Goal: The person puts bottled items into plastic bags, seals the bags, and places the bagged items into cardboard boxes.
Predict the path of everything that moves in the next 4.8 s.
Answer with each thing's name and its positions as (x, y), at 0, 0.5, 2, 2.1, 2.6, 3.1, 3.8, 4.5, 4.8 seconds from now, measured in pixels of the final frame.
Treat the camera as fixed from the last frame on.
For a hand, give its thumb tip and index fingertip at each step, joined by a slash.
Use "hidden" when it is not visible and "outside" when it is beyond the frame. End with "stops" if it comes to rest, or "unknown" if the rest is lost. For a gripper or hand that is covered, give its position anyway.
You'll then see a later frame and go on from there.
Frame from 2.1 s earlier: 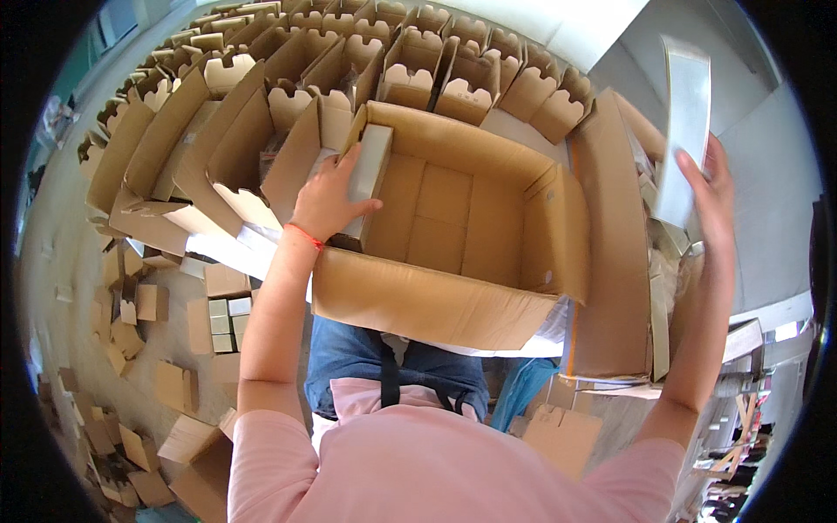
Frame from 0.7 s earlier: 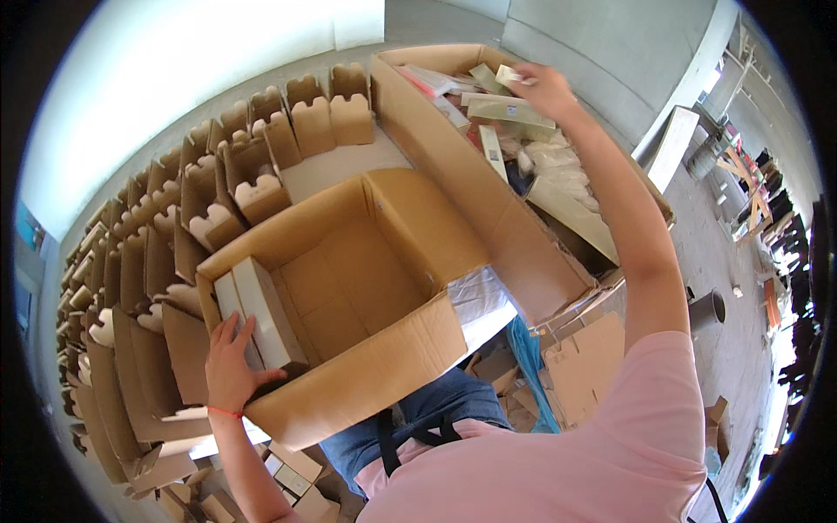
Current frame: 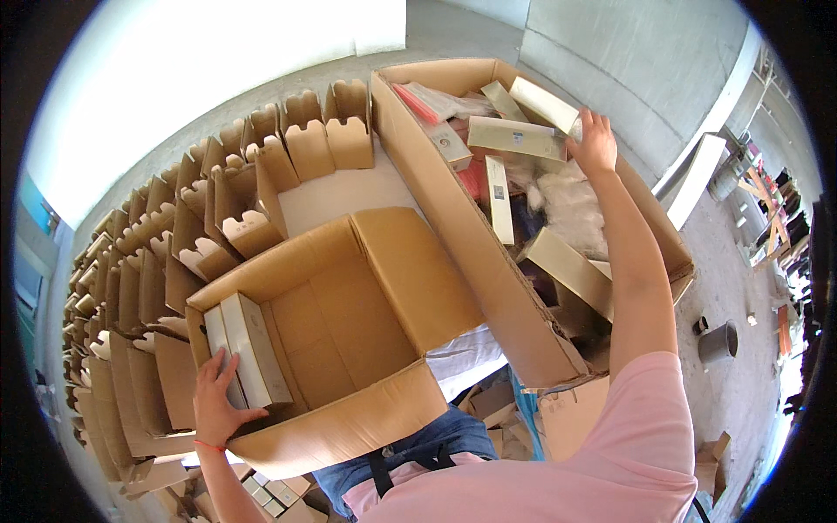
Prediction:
gold rectangular product box: (545, 106) (292, 272) (265, 334) (261, 326) stops
white product box with blue sticker: (447, 144) (447, 144) (447, 144) (447, 144) (447, 144) (442, 123) (266, 362) (298, 323) (295, 332)
left hand: (261, 416)/(236, 360) (266, 403)/(236, 353) (282, 401)/(263, 349) (285, 400)/(267, 349) (282, 409)/(262, 353) (285, 411)/(265, 356) (292, 394)/(269, 345) (302, 400)/(279, 338) (310, 389)/(291, 330)
right hand: (572, 137)/(581, 112) (391, 280)/(408, 234) (278, 353)/(280, 326) (275, 324)/(275, 294) (460, 142)/(471, 123) (447, 133)/(465, 123) (327, 319)/(333, 319) (296, 331)/(298, 317) (315, 277)/(311, 244)

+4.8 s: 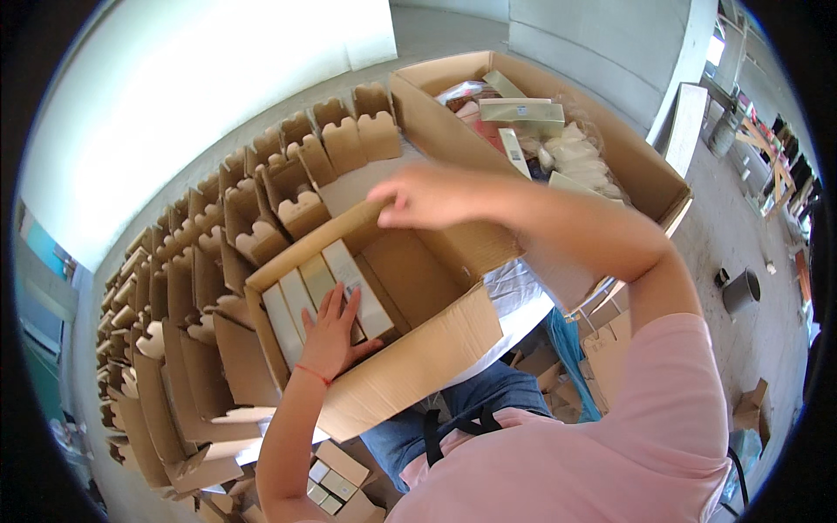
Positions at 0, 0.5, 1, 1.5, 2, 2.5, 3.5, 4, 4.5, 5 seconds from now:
gold product box with blue sticker: (522, 114) (522, 114) (522, 114) (522, 114) (522, 114) (522, 114) (513, 66) (400, 240) (383, 269) (375, 265)
gold rectangular product box: (599, 206) (599, 206) (593, 154) stops
left hand: (377, 345)/(356, 291) (367, 358)/(349, 292) (359, 357)/(344, 290) (357, 359)/(342, 293) (356, 361)/(340, 293) (361, 364)/(343, 296) (374, 361)/(350, 296) (377, 347)/(355, 286) (382, 344)/(357, 286) (391, 338)/(381, 283)
right hand: (386, 223)/(377, 201) (577, 169)/(570, 148) (596, 148)/(598, 118) (567, 228)/(547, 204) (528, 213)/(514, 183) (487, 186)/(478, 154) (524, 72)/(526, 73) (410, 226)/(393, 189) (379, 274)/(378, 241) (437, 186)/(433, 164)

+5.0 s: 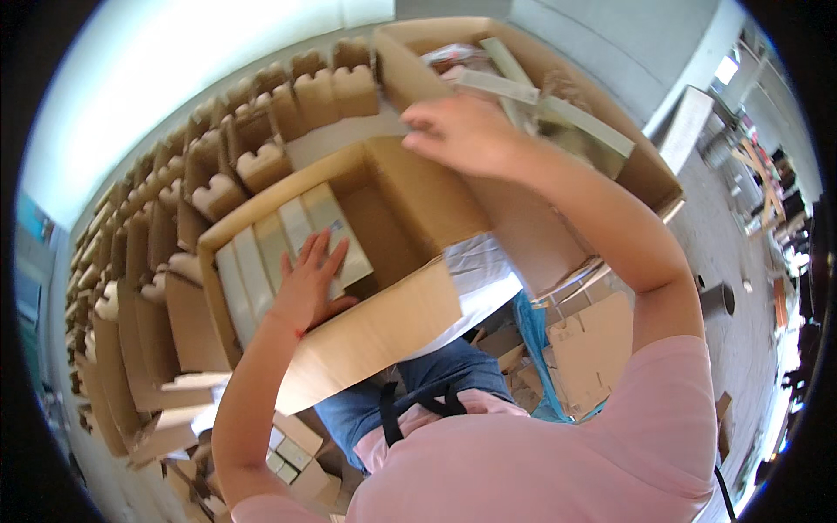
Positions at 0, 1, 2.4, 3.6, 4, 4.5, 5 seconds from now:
gold rectangular product box: (585, 135) (389, 202) (376, 203) stops
white product box with printed text: (497, 86) (497, 86) (502, 87) (322, 287) (352, 286) (355, 286) (313, 278)
left hand: (350, 303)/(344, 243) (359, 296)/(358, 235) (379, 281)/(377, 230) (230, 335)/(223, 310) (303, 325)/(294, 298) (305, 325)/(297, 295) (259, 292)/(251, 276)
right hand: (414, 144)/(414, 120) (393, 207)/(383, 159) (527, 103)/(536, 89) (367, 279)/(344, 255) (391, 272)/(378, 251) (423, 260)/(417, 235) (431, 252)/(426, 233)

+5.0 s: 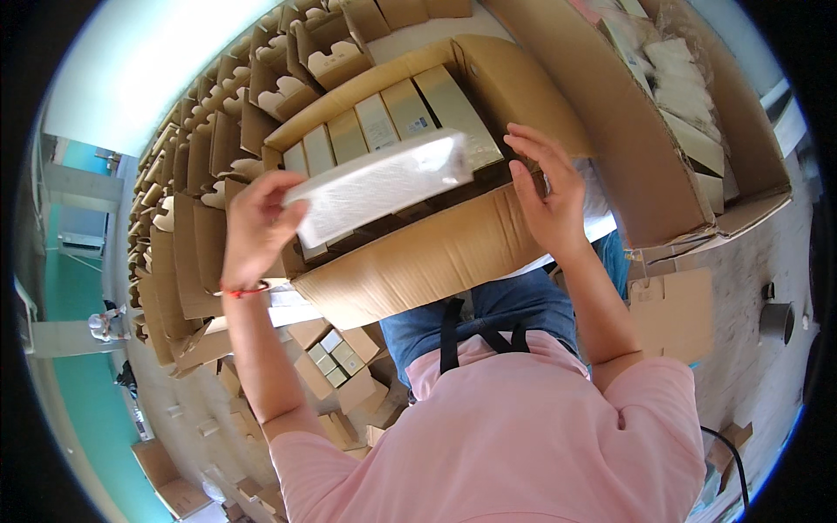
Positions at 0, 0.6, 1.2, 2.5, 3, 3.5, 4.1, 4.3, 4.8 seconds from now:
white product box with printed text: (379, 187) (421, 191) (438, 211) (433, 204) (434, 204) (436, 209) (426, 202) (439, 198) (439, 198)
slim gold product box: (693, 141) (693, 141) (693, 141) (693, 141) (693, 141) (693, 141) (693, 141) (693, 141) (682, 55)
left hand: (312, 202)/(305, 185) (349, 218)/(351, 186) (393, 232)/(388, 222) (391, 185)/(407, 201) (395, 204)/(378, 228) (402, 216)/(379, 218) (391, 201)/(374, 202) (320, 244)/(321, 236) (303, 283)/(282, 268)
right hand: (515, 168)/(511, 145) (514, 177)/(507, 161) (484, 193)/(483, 165) (429, 201)/(437, 196) (432, 198)/(446, 185) (445, 190)/(451, 176) (477, 196)/(483, 185) (651, 78)/(643, 42) (694, 93)/(693, 61)

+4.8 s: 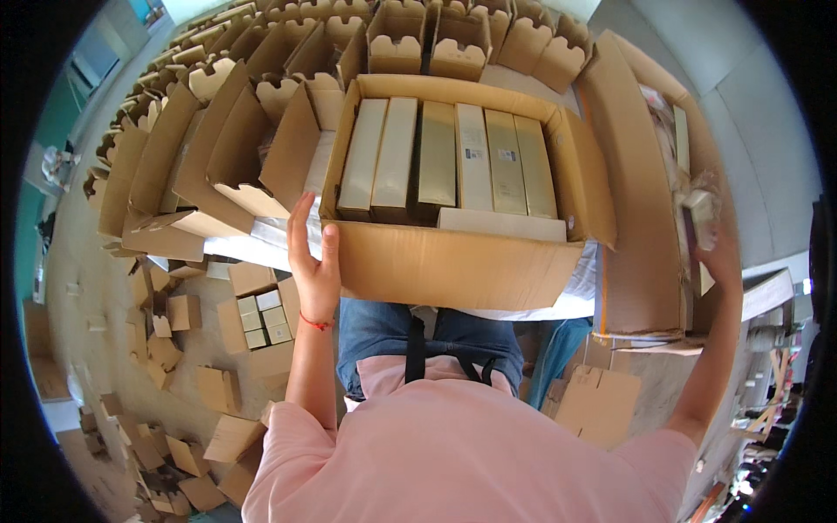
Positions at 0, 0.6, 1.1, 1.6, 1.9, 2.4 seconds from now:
slim gold product box: (702, 216) (445, 128) (725, 221) (690, 280) stops
left hand: (331, 224)/(314, 198) (329, 235)/(328, 227) (311, 200)/(332, 201) (348, 252)/(357, 245) (359, 236)/(370, 228) (356, 203)/(365, 195)
right hand: (697, 245)/(708, 224) (436, 106)/(448, 116) (741, 209)/(732, 207) (676, 294)/(689, 285) (663, 328)/(675, 321) (664, 287)/(672, 268)

